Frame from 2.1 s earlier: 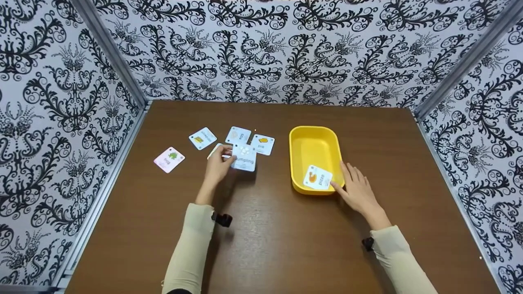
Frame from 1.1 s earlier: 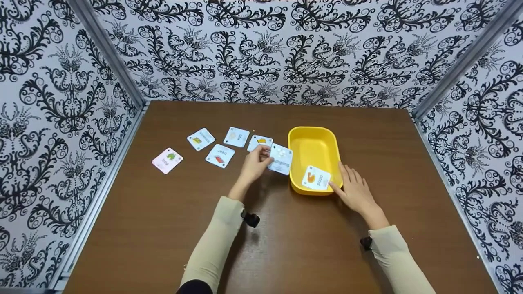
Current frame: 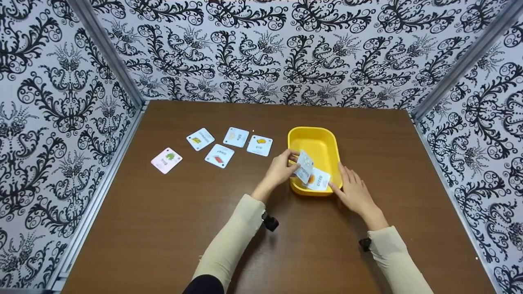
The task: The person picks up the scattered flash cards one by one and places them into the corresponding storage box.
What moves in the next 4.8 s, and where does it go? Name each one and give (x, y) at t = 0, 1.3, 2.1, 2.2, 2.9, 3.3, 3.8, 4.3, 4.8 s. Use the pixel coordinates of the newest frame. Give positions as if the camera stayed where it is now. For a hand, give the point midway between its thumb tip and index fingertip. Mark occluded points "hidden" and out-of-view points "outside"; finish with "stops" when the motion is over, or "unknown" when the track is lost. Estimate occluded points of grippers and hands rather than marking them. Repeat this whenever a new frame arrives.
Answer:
pale blue dumpling flash card: (304, 167) (306, 178) stops
left hand: (301, 163) (298, 161) (258, 149) (252, 148) (216, 143) (201, 143) (201, 148) (200, 151) (197, 150)

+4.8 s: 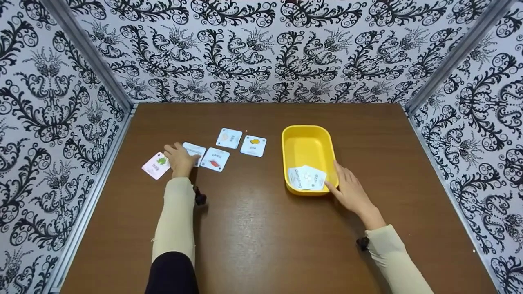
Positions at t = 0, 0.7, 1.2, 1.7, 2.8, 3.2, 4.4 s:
pale blue sandwich flash card: (193, 153) (191, 156) (191, 158) (190, 155) (226, 141) (253, 145) (301, 163)
left hand: (190, 153) (181, 155) (179, 158) (178, 155) (214, 142) (241, 142) (295, 157)

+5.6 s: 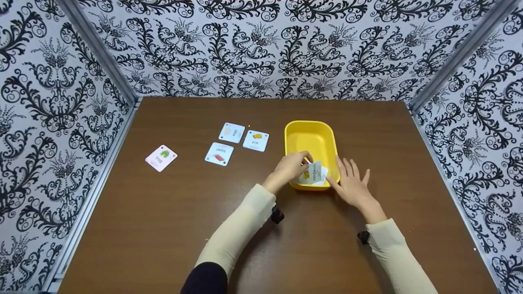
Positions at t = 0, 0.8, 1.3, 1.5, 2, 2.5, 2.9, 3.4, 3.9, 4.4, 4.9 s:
left hand: (311, 167) (312, 166) (309, 164) (307, 161) (287, 149) (257, 145) (236, 147) (221, 153) (218, 158) (218, 154) (220, 153)

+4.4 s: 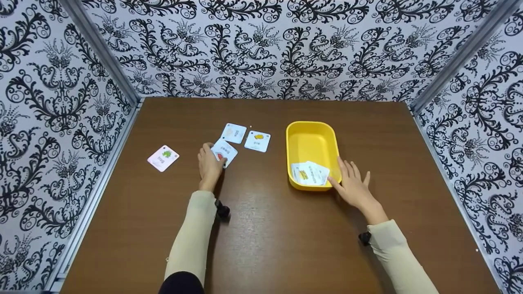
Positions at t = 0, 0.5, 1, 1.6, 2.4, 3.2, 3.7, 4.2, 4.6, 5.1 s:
pale blue beef flash card: (224, 153) (227, 153) (231, 153) (242, 147) (268, 146) (298, 156) (309, 168) (314, 174) (316, 175) (309, 174)
left hand: (220, 154) (221, 153) (225, 152) (237, 147) (263, 144) (296, 151) (310, 161) (311, 167) (313, 166) (313, 161)

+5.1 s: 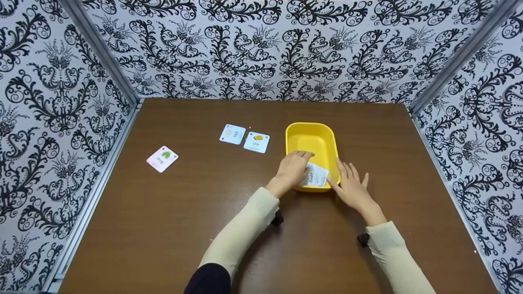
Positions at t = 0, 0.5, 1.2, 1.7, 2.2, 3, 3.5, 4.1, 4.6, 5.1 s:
pink frog flash card: (163, 158) (163, 158) (163, 158) (163, 158) (163, 158) (163, 160) (163, 162) (166, 165) (181, 165) (211, 151)
left hand: (312, 163) (293, 147) (238, 139) (201, 146) (174, 157) (162, 165) (160, 165) (160, 166) (172, 160) (202, 148)

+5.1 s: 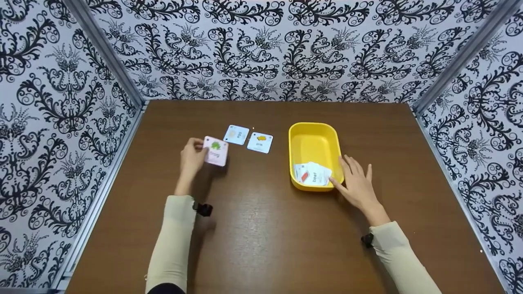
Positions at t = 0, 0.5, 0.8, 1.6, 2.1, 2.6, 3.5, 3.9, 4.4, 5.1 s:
pink frog flash card: (215, 151) (252, 146) (273, 147) (301, 166) (305, 169) stops
pale blue pie flash card: (260, 143) (260, 143) (260, 143) (260, 143) (260, 143) (260, 143) (261, 145) (262, 147) (261, 149) (258, 153)
left hand: (206, 148) (242, 145) (264, 146) (299, 157) (293, 154) (271, 147) (261, 155) (264, 156) (260, 152) (254, 150)

